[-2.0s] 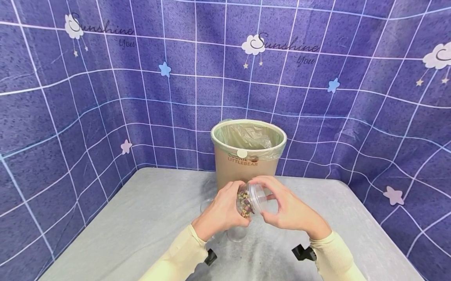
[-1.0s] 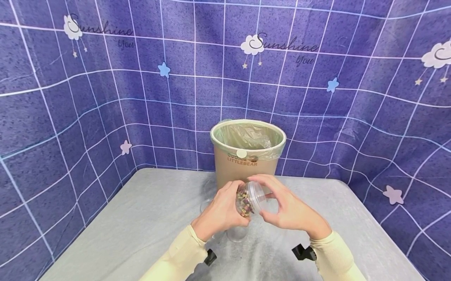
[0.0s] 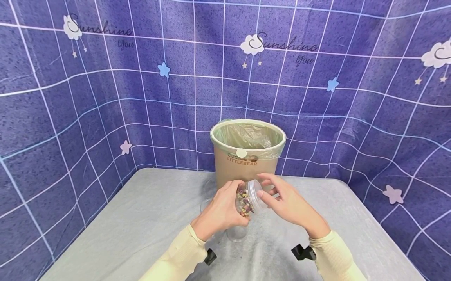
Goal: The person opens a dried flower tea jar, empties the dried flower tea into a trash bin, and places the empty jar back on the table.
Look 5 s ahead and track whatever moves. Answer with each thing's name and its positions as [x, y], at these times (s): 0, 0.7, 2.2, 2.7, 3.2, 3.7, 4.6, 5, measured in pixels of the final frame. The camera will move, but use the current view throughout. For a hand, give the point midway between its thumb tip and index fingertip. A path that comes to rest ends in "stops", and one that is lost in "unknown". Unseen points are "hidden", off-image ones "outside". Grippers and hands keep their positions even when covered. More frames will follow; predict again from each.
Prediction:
right hand: [253, 184] [251, 190] [251, 190] [251, 190] [251, 191] [251, 193] [253, 197] [253, 198]

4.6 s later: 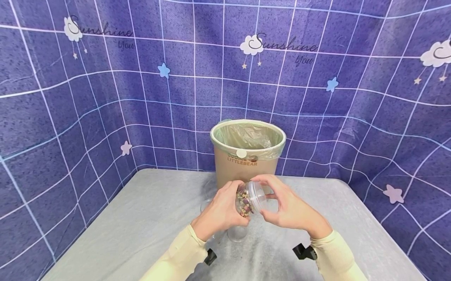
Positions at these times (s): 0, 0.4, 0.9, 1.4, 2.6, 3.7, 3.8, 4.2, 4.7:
right hand: [253, 197] [254, 198] [254, 198] [251, 191] [251, 186] [250, 189] stops

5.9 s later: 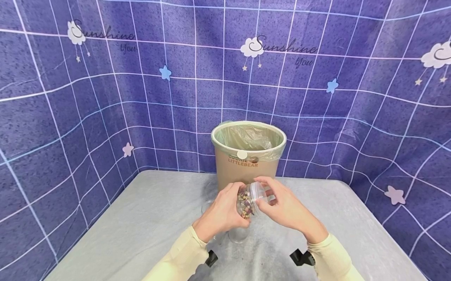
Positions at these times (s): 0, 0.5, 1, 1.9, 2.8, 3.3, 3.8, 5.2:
clear plastic jar lid: [260, 195] [261, 193] [264, 191] [272, 189] [282, 197] [290, 206] [294, 218] [298, 233]
right hand: [251, 191] [253, 189] [256, 188] [264, 185] [274, 194] [281, 202] [282, 214] [284, 228]

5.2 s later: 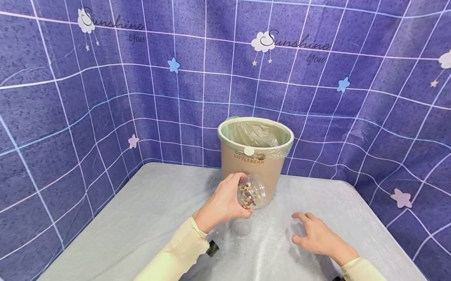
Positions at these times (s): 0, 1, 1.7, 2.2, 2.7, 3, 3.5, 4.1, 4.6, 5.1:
clear plastic jar of dried flower tea: [251, 191] [251, 192] [250, 191] [251, 191] [251, 191] [251, 190] [248, 188] [248, 184] [245, 176] [240, 169]
left hand: [244, 195] [244, 195] [244, 195] [244, 195] [245, 195] [245, 194] [242, 191] [241, 187] [238, 178] [233, 172]
right hand: [288, 227] [288, 234] [288, 235] [286, 231] [293, 207] [297, 197] [298, 183] [300, 162] [290, 147] [278, 147]

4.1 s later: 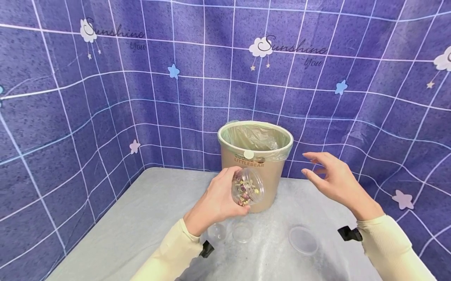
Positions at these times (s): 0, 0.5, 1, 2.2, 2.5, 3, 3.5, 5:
clear plastic jar of dried flower tea: [247, 187] [245, 179] [240, 172] [232, 157] [229, 147] [228, 131] [230, 120] [234, 117]
left hand: [241, 190] [238, 181] [233, 175] [225, 159] [223, 150] [221, 135] [222, 124] [227, 119]
right hand: [299, 164] [289, 150] [277, 150] stops

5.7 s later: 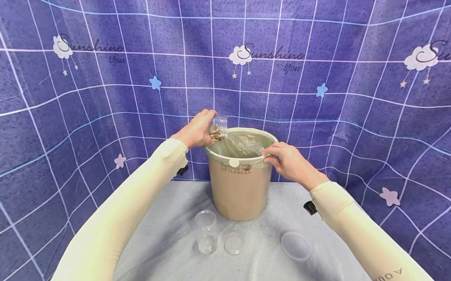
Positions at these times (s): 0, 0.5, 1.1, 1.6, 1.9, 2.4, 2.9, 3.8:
clear plastic jar of dried flower tea: [218, 128] [219, 129] [222, 130] [223, 130] [224, 130] [226, 130] [228, 132] [230, 136]
left hand: [210, 130] [211, 129] [213, 128] [215, 128] [216, 128] [218, 128] [222, 129] [226, 129]

